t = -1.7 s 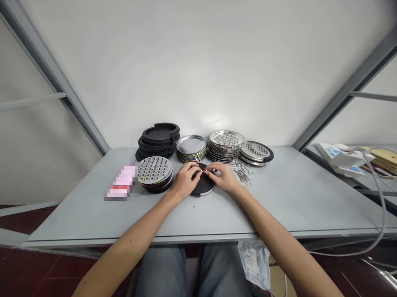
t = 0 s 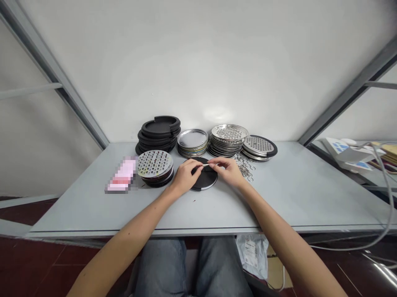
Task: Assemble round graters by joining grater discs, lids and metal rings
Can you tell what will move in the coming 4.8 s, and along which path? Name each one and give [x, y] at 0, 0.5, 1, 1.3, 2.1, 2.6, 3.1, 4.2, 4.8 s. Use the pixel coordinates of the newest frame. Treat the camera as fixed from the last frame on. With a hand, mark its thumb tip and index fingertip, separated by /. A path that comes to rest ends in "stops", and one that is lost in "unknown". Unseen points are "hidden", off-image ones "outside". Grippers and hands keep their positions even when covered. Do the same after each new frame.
small metal clasp: [206, 165] [203, 164] [203, 167] [203, 167] [196, 163] [197, 167] [202, 160] stops
small metal wire hook: hidden hidden hidden [250, 164] [204, 154] [200, 162] [204, 158] [203, 159] [203, 161]
left hand: [202, 167]/[205, 166] [199, 164]/[201, 164] [200, 164]/[203, 163] [201, 165]/[203, 164] [199, 158]/[201, 157] [201, 162]/[198, 156] [201, 166]/[205, 161] [199, 163]/[200, 162] [198, 157]/[200, 169]
right hand: [211, 165]/[208, 164] [219, 162]/[216, 162] [252, 164]/[249, 163] [250, 165]/[249, 166] [207, 153]/[206, 154] [201, 162]/[199, 162] [204, 157]/[203, 157] [203, 158]/[200, 158] [205, 161]/[202, 160]

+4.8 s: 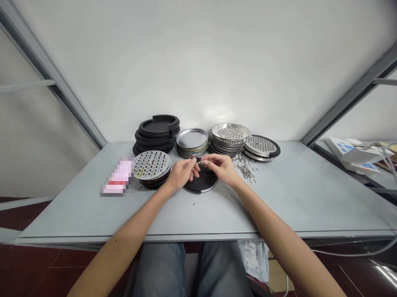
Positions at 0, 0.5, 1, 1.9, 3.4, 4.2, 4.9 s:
small metal clasp: [198, 163] [202, 168] [200, 170] stops
small metal wire hook: [202, 163] [203, 167] [201, 170] stops
left hand: [197, 159]/[199, 170] [201, 171]/[200, 177] [199, 172]/[195, 177] [199, 177]/[196, 179] [203, 178]/[200, 181] [201, 180]/[199, 181] [201, 176]/[200, 177]
right hand: [204, 162]/[201, 161] [203, 167]/[199, 165] [202, 169]/[197, 171] [203, 172]/[201, 178] [206, 169]/[197, 171] [206, 174]/[201, 180] [208, 173]/[204, 178]

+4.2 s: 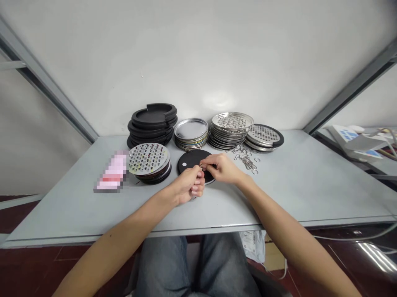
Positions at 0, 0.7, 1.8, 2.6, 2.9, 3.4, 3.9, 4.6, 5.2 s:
small metal clasp: [201, 167] [202, 165] [199, 168] [198, 170] [198, 169] [198, 166] [196, 165] [201, 158] [203, 159]
small metal wire hook: [203, 166] [204, 164] [200, 167] [199, 169] [200, 168] [200, 166] [199, 165] [204, 157] [206, 159]
left hand: [201, 172]/[200, 175] [202, 169]/[201, 170] [196, 167]/[197, 173] [198, 171]/[197, 176] [199, 171]/[198, 176] [198, 171]/[197, 174] [197, 164]/[193, 174] [202, 162]/[203, 157] [202, 164]/[197, 166]
right hand: [207, 166]/[202, 173] [209, 165]/[205, 171] [206, 167]/[203, 174] [203, 171]/[200, 175] [202, 171]/[199, 174] [203, 170]/[198, 172] [202, 164]/[200, 167] [207, 158]/[206, 157] [206, 157]/[204, 158]

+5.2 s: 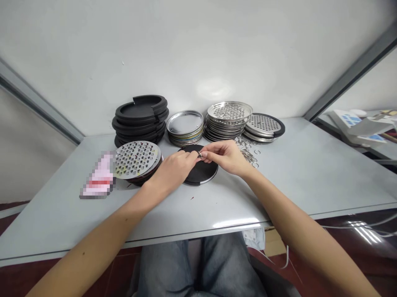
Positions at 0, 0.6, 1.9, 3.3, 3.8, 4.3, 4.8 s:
small metal clasp: [199, 156] [196, 154] [195, 165] [201, 162] [196, 158] [193, 153] [197, 154]
small metal wire hook: [202, 156] [199, 152] [198, 163] [203, 169] [200, 162] [197, 155] [202, 150]
left hand: [198, 161]/[192, 163] [197, 159]/[198, 152] [196, 168]/[191, 172] [199, 159]/[203, 158] [193, 155]/[194, 152] [188, 152]/[186, 144] [197, 157]/[198, 156]
right hand: [201, 154]/[200, 155] [202, 152]/[200, 152] [198, 162]/[195, 163] [201, 156]/[198, 160] [203, 147]/[197, 145] [200, 158]/[198, 154] [207, 149]/[205, 148]

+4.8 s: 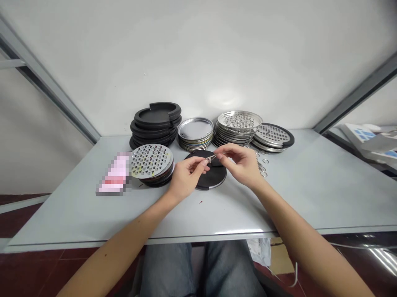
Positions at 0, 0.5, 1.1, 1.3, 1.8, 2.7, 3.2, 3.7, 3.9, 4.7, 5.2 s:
small metal clasp: [208, 159] [210, 166] [205, 163] [207, 161] [208, 165] stops
small metal wire hook: [213, 156] [214, 166] [208, 163] [209, 162] [211, 166] stops
left hand: [208, 162]/[209, 162] [208, 168]/[214, 169] [204, 165]/[209, 161] [204, 166]/[211, 162] [206, 166]/[213, 167] [203, 165]/[209, 162] [203, 168]/[213, 164] [203, 170]/[215, 165] [204, 170]/[215, 165] [209, 171]/[209, 165] [212, 169]/[208, 165]
right hand: [218, 155]/[216, 154] [217, 169]/[220, 176] [213, 166]/[208, 170] [213, 165]/[209, 170] [212, 169]/[217, 175] [211, 170]/[220, 172] [211, 173]/[219, 172] [209, 172]/[219, 173] [209, 172]/[219, 173] [211, 168]/[214, 178] [211, 170]/[214, 177]

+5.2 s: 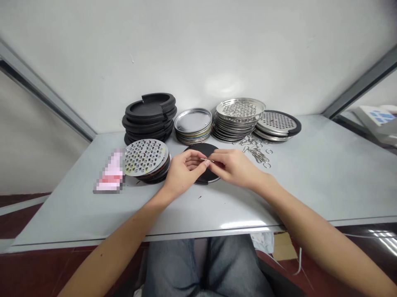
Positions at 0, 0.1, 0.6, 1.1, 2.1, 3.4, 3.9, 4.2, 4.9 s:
small metal wire hook: [209, 161] [209, 160] [208, 155] [209, 152] [206, 157] [208, 156] [209, 155] [209, 155] [211, 162]
left hand: [210, 163]/[205, 159] [210, 162]/[206, 158] [208, 160]/[208, 153] [204, 159]/[205, 154] [200, 158]/[199, 169] [202, 156]/[203, 162] [208, 160]/[208, 154] [203, 157]/[206, 157] [204, 161]/[209, 161]
right hand: [209, 164]/[213, 171] [210, 163]/[211, 170] [209, 155]/[212, 166] [210, 150]/[212, 164] [212, 160]/[207, 159] [214, 156]/[207, 157] [213, 156]/[211, 155] [211, 154]/[211, 152] [213, 164]/[223, 167]

